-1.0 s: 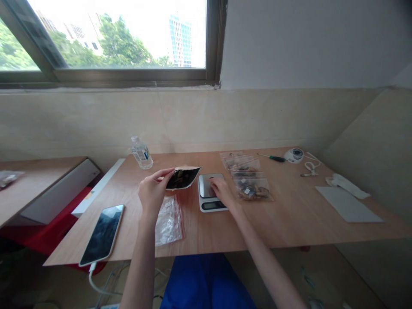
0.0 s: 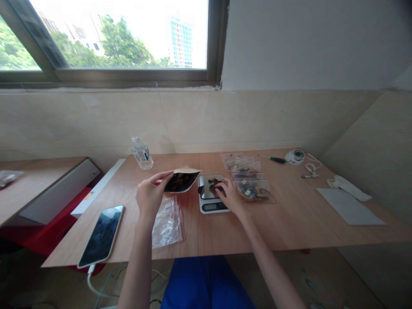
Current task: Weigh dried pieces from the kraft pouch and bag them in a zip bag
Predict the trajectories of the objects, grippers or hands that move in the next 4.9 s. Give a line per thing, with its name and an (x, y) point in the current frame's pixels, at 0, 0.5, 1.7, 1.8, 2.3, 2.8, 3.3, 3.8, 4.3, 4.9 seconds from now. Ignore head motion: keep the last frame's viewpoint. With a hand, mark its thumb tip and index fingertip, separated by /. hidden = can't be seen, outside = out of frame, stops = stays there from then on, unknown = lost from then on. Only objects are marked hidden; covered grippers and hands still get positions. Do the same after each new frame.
tan dried slice: hidden hidden hidden hidden hidden (196, 191) (218, 192) stops
left hand: (171, 175)/(170, 172) (171, 176)/(170, 173) (179, 188)/(179, 184) (179, 188)/(179, 184) (181, 189)/(182, 185) (180, 188)/(180, 184) (177, 186)/(178, 181) (179, 189)/(179, 185) (176, 191)/(177, 187) (175, 190)/(176, 185)
right hand: (218, 189)/(216, 186) (199, 193)/(197, 190) (173, 188)/(169, 187) (173, 188)/(169, 187) (181, 195)/(173, 189) (200, 197)/(195, 188) (224, 192)/(218, 185) (178, 200)/(172, 197) (171, 195)/(162, 190) (185, 197)/(179, 198)

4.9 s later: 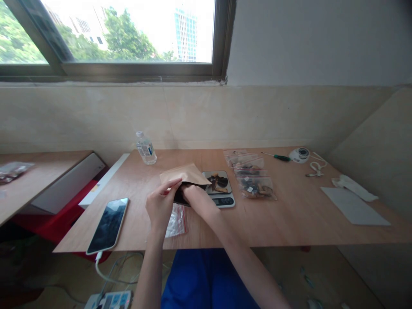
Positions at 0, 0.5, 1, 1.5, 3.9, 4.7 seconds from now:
thin dried strip: hidden (184, 191) (218, 186) (212, 184) hidden hidden
left hand: (178, 184)/(180, 180) (179, 183)/(181, 179) (171, 178)/(171, 174) (170, 179)/(170, 174) (175, 186)/(176, 182) (164, 180)/(162, 177)
right hand: (188, 192)/(182, 192) (191, 191)/(187, 190) (222, 185)/(221, 182) (214, 186)/(212, 184) (177, 189)/(171, 188) (218, 171)/(217, 171)

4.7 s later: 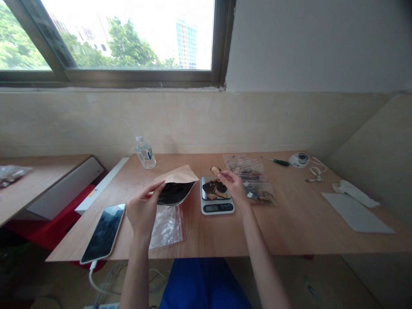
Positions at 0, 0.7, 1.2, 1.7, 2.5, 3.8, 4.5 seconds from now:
light brown dried slice: (216, 171) (206, 182) (207, 182) (207, 182) hidden hidden hidden
left hand: (162, 185)/(160, 182) (167, 185)/(166, 182) (169, 190)/(169, 187) (167, 190)/(166, 186) (159, 180)/(157, 178) (157, 178)/(155, 176) (156, 177)/(154, 176)
right hand: (217, 176)/(216, 176) (209, 178)/(202, 191) unknown

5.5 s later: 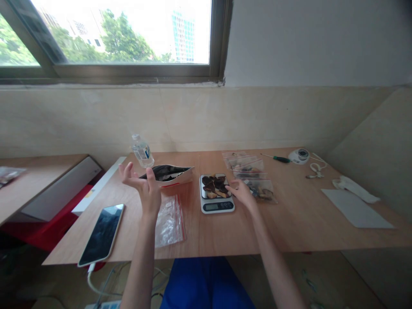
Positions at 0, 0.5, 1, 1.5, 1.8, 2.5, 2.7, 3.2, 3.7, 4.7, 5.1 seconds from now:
kraft paper pouch: (170, 176) (171, 181) (172, 167) (169, 171) stops
clear zip bag: (169, 220) (169, 220) (169, 220) (169, 220) (169, 213) (168, 218) (170, 216) (195, 208) (200, 208) (206, 197) (213, 199)
dark round dried slice: (227, 186) (250, 220) (254, 215) stops
left hand: (150, 170)/(133, 163) (163, 185)/(138, 178) (167, 173)/(148, 160) (176, 204)/(174, 196) (176, 216)/(174, 212) (182, 213)/(178, 213) (180, 214)/(180, 215) (198, 212)/(198, 211) (201, 212)/(202, 211) (185, 192)/(184, 193) (183, 189)/(181, 184)
right hand: (227, 186)/(230, 182) (245, 206)/(242, 208) (258, 206)/(254, 205) (260, 207)/(257, 205) (260, 207)/(257, 206) (230, 212)/(224, 209) (210, 221)/(203, 221) (200, 207)/(198, 207) (204, 205)/(201, 207) (221, 192)/(218, 189) (223, 191)/(220, 188)

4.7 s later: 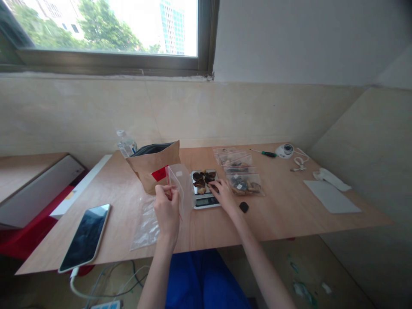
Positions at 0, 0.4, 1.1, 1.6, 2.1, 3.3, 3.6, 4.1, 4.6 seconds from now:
clear zip bag: (182, 189) (179, 189) (188, 199) (184, 194) (182, 198) (181, 199) (183, 200) (187, 202) (182, 201)
bunch of tan dried slices: (207, 188) (211, 186) (192, 186) (193, 195) (183, 194) (182, 195) (184, 196) hidden hidden
left hand: (174, 189)/(173, 190) (172, 185)/(169, 181) (183, 194)/(184, 194) (182, 193)/(182, 196) (174, 191)/(172, 196) (175, 193)/(172, 197) (177, 192)/(174, 196) (179, 189)/(179, 193) (173, 191)/(173, 194)
right hand: (212, 188)/(209, 185) (213, 186)/(211, 183) (194, 187)/(195, 186) (190, 196)/(188, 189) (200, 184)/(201, 177) (207, 184)/(204, 183) (209, 177)/(207, 176) (188, 178)/(185, 178) (179, 194)/(176, 187)

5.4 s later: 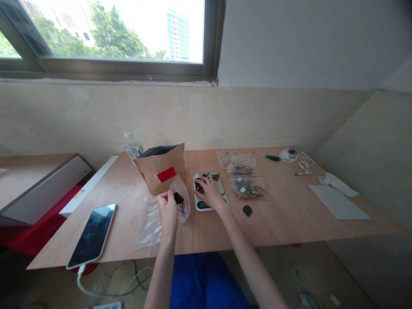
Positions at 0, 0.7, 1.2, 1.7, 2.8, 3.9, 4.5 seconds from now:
clear zip bag: (181, 200) (184, 199) (186, 198) (185, 193) (186, 202) (188, 200) (191, 200)
bunch of dark dried pieces: (179, 199) (182, 198) (185, 197) (183, 196) (187, 205) stops
right hand: (196, 189)/(195, 180) (204, 180)/(199, 180) (188, 182)/(184, 180) (182, 202)/(181, 212) (199, 186)/(199, 190) (212, 176)/(211, 177) (202, 173)/(204, 175)

